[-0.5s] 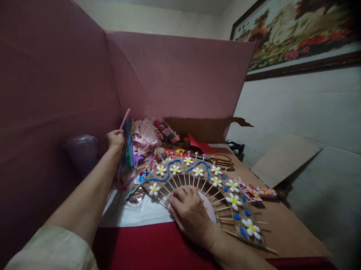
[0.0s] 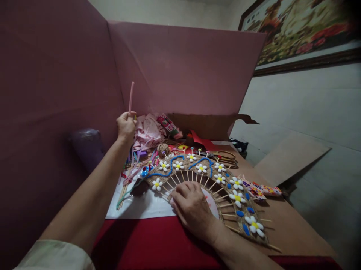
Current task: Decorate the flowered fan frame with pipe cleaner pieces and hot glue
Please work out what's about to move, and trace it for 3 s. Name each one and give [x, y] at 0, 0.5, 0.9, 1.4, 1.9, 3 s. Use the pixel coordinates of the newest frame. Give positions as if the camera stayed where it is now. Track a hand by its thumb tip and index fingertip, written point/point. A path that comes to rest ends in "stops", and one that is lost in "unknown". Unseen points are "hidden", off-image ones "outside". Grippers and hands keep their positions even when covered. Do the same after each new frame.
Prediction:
pink pipe cleaner: [130, 106] [129, 121] [132, 131] [133, 141] [134, 151] [211, 189]
left hand: [131, 114]/[136, 113] [133, 131]/[134, 126] [133, 140]/[134, 135] [147, 162]/[148, 160] [141, 145]/[141, 145] [183, 166]/[182, 166]
right hand: [173, 202]/[172, 199] [173, 202]/[172, 199] [173, 202]/[172, 199] [173, 202]/[172, 199] [174, 202]/[172, 200] [187, 188]/[184, 191]

